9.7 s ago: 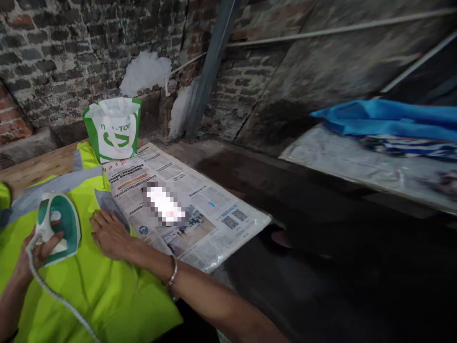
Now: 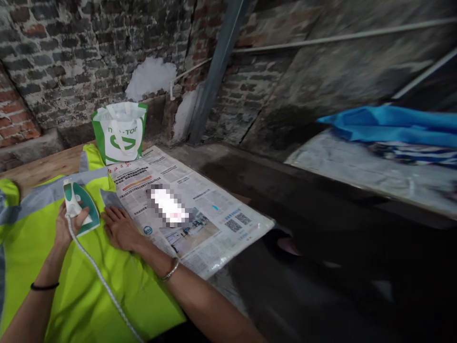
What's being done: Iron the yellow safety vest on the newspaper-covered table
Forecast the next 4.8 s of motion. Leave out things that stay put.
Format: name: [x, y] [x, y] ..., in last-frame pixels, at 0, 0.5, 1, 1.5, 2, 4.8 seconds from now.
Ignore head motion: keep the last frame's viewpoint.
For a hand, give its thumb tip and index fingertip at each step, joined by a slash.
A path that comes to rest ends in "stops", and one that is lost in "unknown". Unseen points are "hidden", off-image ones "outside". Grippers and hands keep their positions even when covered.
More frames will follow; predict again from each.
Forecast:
green and white iron: [81, 209] [64, 278] [69, 253] [74, 231] [78, 234] [64, 210]
left hand: [87, 208]/[83, 208] [62, 290]/[58, 273] unknown
right hand: [104, 227]/[101, 215] [105, 227]/[101, 214] [108, 231]/[104, 221] [73, 214]/[79, 200] [61, 233]/[68, 219] [51, 211]/[61, 198]

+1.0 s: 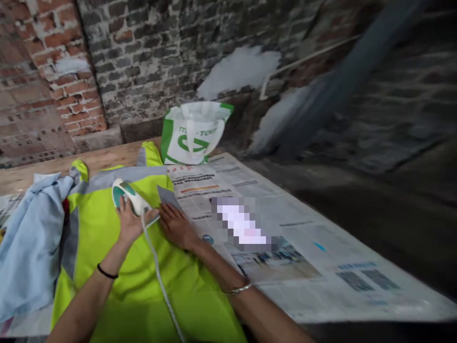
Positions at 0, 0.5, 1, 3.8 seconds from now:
green and white iron: [126, 224] [133, 208] [133, 212] [124, 188]
right hand: [160, 219]/[156, 209] [136, 193]/[140, 182] [119, 207]/[126, 197] [114, 187]/[123, 178]

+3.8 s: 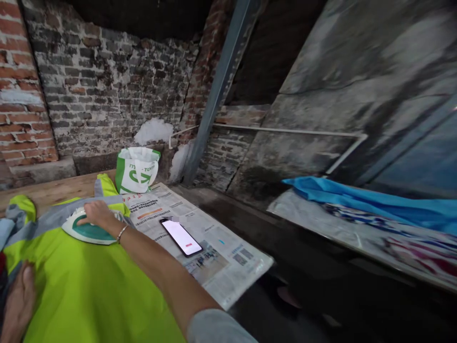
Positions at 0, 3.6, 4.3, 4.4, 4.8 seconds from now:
green and white iron: [90, 226] [94, 239] stops
right hand: [78, 226]/[88, 214] [139, 150]/[134, 153] [144, 173]/[141, 164] [146, 173]/[142, 166] [147, 160]/[144, 158]

